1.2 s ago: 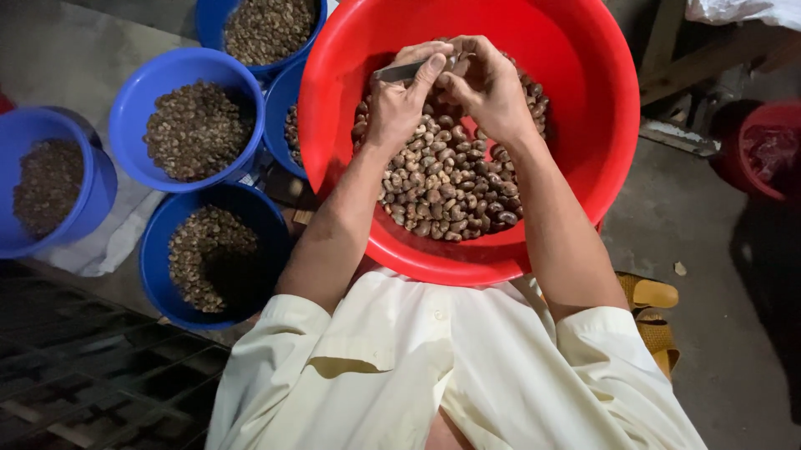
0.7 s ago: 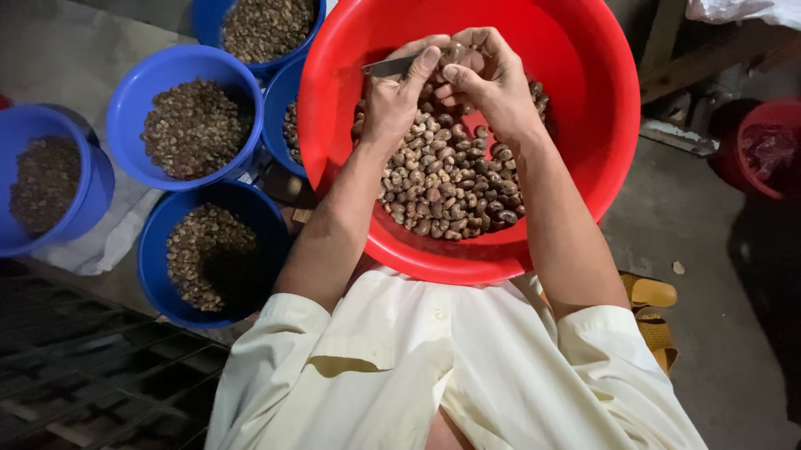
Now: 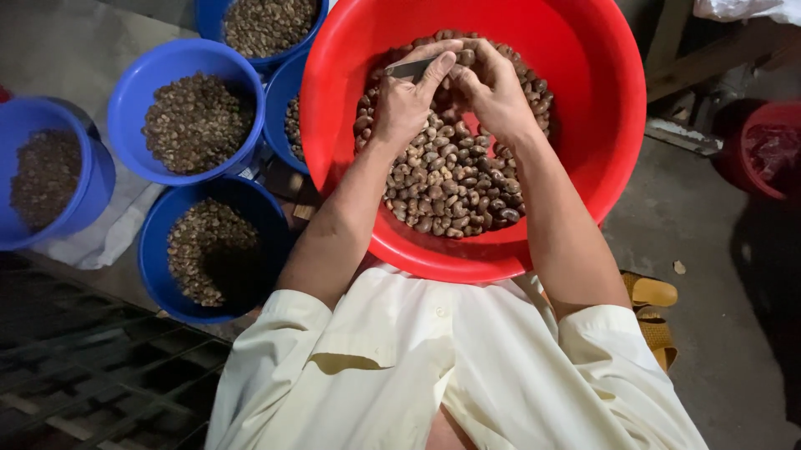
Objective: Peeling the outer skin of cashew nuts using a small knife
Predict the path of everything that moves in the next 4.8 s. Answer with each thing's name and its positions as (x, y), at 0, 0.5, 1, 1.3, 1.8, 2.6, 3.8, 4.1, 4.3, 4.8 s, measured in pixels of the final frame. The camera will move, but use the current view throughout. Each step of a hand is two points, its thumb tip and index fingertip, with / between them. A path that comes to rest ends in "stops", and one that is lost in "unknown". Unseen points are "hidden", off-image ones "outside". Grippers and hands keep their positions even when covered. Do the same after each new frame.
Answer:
small knife: (411, 69) (404, 64) (405, 63) (393, 60) stops
brown cashew nut: hidden hidden hidden hidden hidden hidden hidden (444, 59) (446, 55) (460, 53)
left hand: (450, 59)/(458, 47) (442, 50)/(449, 39) (443, 53)/(450, 43) (431, 45)/(439, 37) (428, 47)/(436, 43) (433, 48)/(442, 49) (423, 42)/(429, 38) (435, 43)/(440, 38) stops
right hand: (455, 62)/(447, 59) (452, 58)/(443, 38) (448, 69)/(448, 38) (458, 59)/(456, 44) (714, 58)/(715, 53) (749, 74)/(756, 59) (444, 73)/(441, 78) (442, 57)/(440, 54) (449, 54)/(448, 52) (442, 61)/(447, 44)

